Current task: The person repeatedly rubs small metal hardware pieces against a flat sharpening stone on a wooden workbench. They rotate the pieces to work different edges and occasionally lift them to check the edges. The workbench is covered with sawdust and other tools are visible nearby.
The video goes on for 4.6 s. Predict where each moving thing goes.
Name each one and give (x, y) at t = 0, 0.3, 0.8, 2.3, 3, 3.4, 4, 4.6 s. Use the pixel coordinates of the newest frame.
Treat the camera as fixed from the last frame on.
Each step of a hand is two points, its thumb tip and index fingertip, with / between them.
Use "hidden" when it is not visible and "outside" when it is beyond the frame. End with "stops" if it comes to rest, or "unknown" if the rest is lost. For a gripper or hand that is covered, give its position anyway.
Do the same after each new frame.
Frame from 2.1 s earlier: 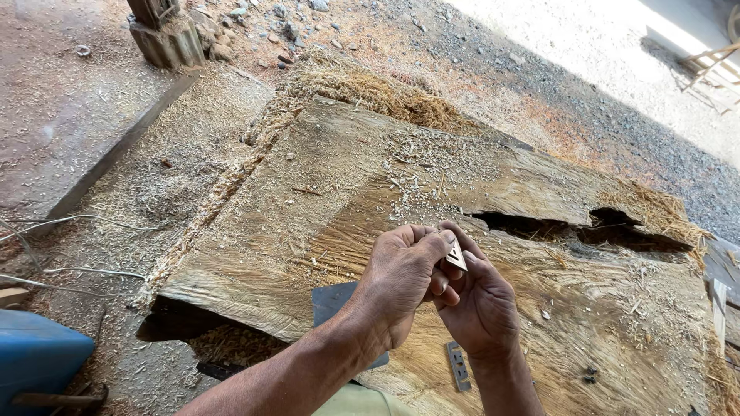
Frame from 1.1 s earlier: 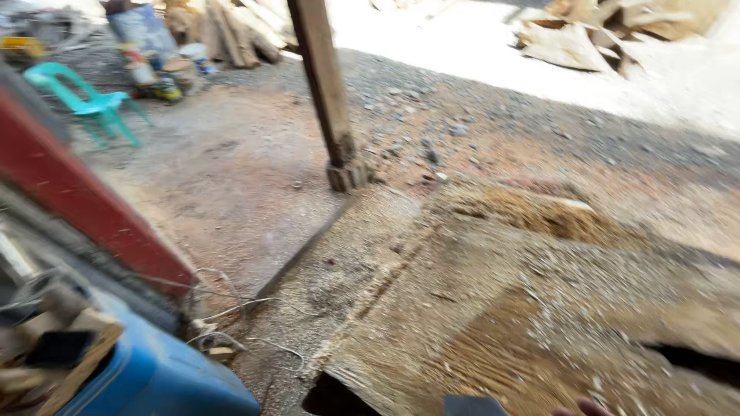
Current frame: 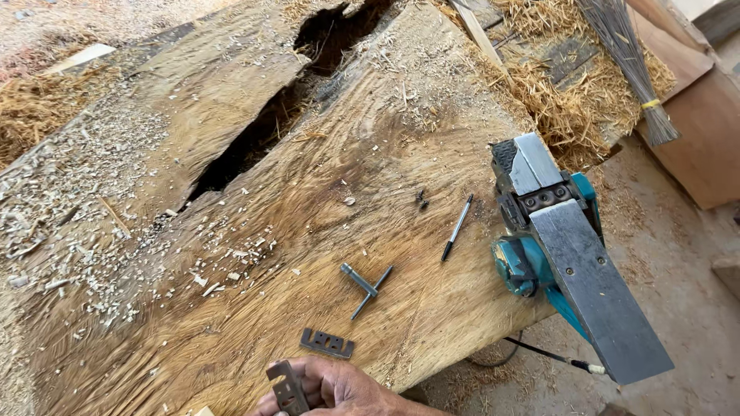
slotted metal planer blade: (288, 389) (311, 408) (269, 340) (249, 328) stops
slotted metal planer blade: (327, 343) (327, 343) (327, 343) outside outside outside outside outside
left hand: (303, 384)/(311, 373) (313, 408)/(319, 398) (267, 357)/(264, 345) outside outside outside outside outside
right hand: (293, 415)/(272, 368) (305, 365)/(290, 324) (365, 331)/(364, 310) (267, 408)/(249, 392) outside outside/(243, 413) outside/(228, 410) outside

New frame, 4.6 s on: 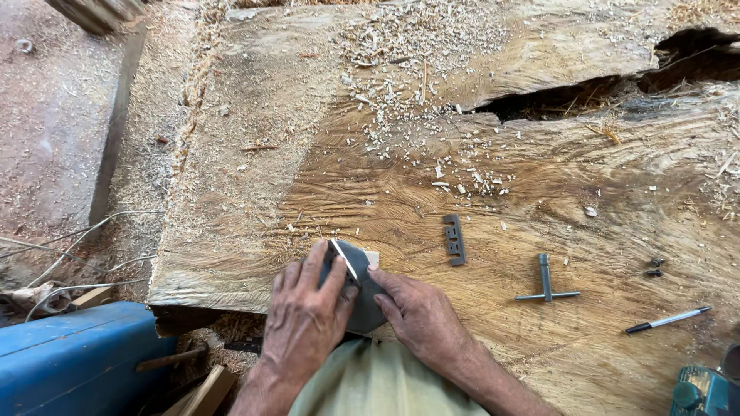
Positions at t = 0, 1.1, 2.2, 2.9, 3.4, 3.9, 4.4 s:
slotted metal planer blade: (342, 262) (340, 264) (342, 262) (354, 276) (342, 265) (339, 261) (351, 275)

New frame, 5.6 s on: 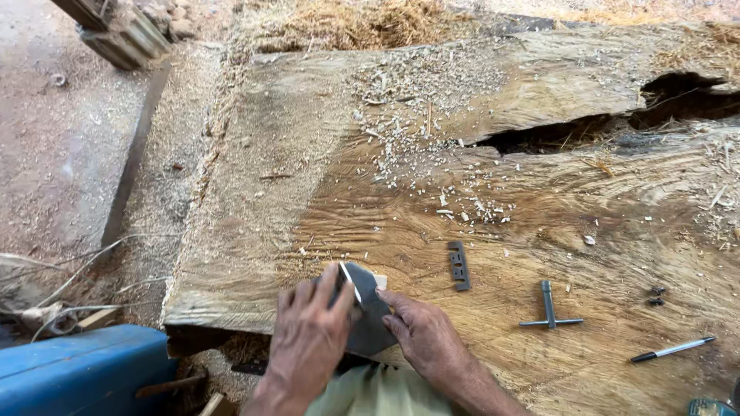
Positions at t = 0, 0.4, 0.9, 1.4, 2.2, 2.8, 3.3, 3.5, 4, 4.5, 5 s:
slotted metal planer blade: (349, 285) (346, 274) (339, 264) (321, 262) (360, 300) (351, 303) (344, 310) (346, 313) (373, 343) (357, 325) (353, 310)
left hand: (350, 324)/(353, 294) (343, 304)/(345, 273) (344, 284)/(338, 264) (287, 264)/(304, 272) (325, 296)/(347, 303) (302, 288)/(327, 295) (332, 303)/(345, 298) (332, 304)/(350, 306) (363, 324)/(379, 328) (339, 321)/(354, 312) (352, 322)/(345, 299)
right hand: (387, 321)/(382, 295) (386, 320)/(381, 290) (383, 318)/(379, 288) (391, 303)/(399, 266) (379, 296)/(376, 263) (381, 318)/(388, 323) (358, 354)/(371, 342) (367, 349)/(375, 317) (390, 324)/(377, 306) (392, 306)/(385, 279) (386, 319)/(383, 290)

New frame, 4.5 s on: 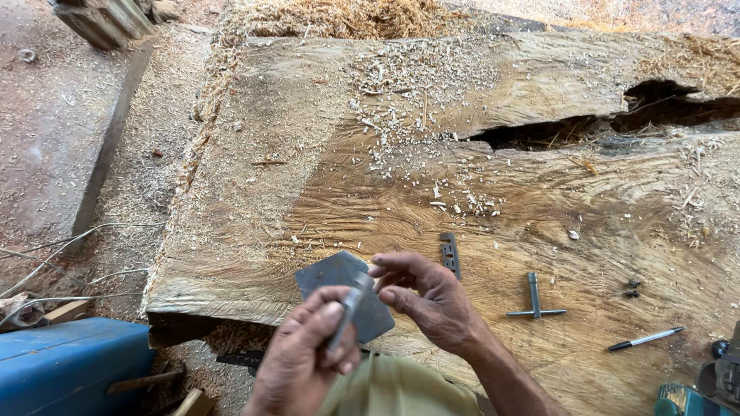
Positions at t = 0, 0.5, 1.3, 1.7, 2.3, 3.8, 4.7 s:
slotted metal planer blade: (349, 313) (342, 300) (345, 281) (342, 273) (342, 267) (354, 283) (352, 280)
left hand: (331, 309)/(345, 301) (342, 311)/(335, 289) (340, 304)/(331, 263) (340, 302)/(329, 262) (338, 296)/(327, 262) (341, 289)/(335, 250) (338, 290)/(335, 250)
right hand: (384, 295)/(377, 268) (376, 309)/(374, 280) (369, 319)/(367, 290) (371, 317)/(369, 291) stops

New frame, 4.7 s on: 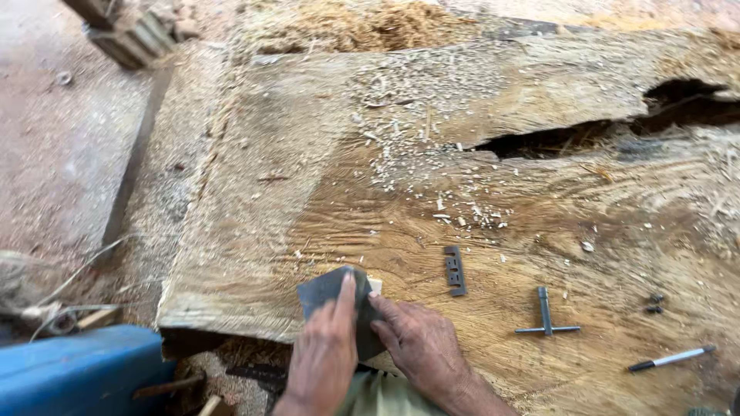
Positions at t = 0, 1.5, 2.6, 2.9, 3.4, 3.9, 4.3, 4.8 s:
slotted metal planer blade: (358, 292) (354, 270) (360, 253) (357, 264) (355, 312) (350, 279) (352, 310) (347, 287)
left hand: (344, 303)/(342, 262) (348, 293)/(344, 253) (356, 288)/(351, 251) (348, 297)/(344, 260) (343, 319)/(341, 278) (338, 322)/(336, 281) (336, 329)/(336, 288) (341, 325)/(334, 288)

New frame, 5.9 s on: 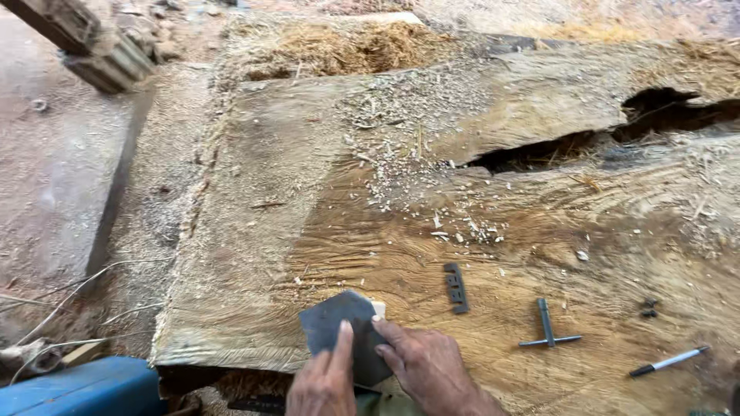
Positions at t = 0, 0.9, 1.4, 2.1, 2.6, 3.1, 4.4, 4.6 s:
slotted metal planer blade: (354, 337) (348, 321) (367, 324) (397, 343) (399, 345) (398, 336) (413, 347) (419, 350)
left hand: (346, 348)/(340, 311) (335, 333)/(349, 318) (350, 335)/(377, 329) (382, 339)/(403, 331) (383, 341)/(401, 331) (385, 338)/(400, 329) (393, 354)/(405, 343) (401, 360)/(411, 345)
right hand: (379, 352)/(377, 324) (389, 343)/(388, 298) outside/(414, 396) (414, 302)/(383, 282) (411, 307)/(389, 291) (401, 332)/(394, 276) (420, 326)/(420, 263) (447, 271)/(441, 241)

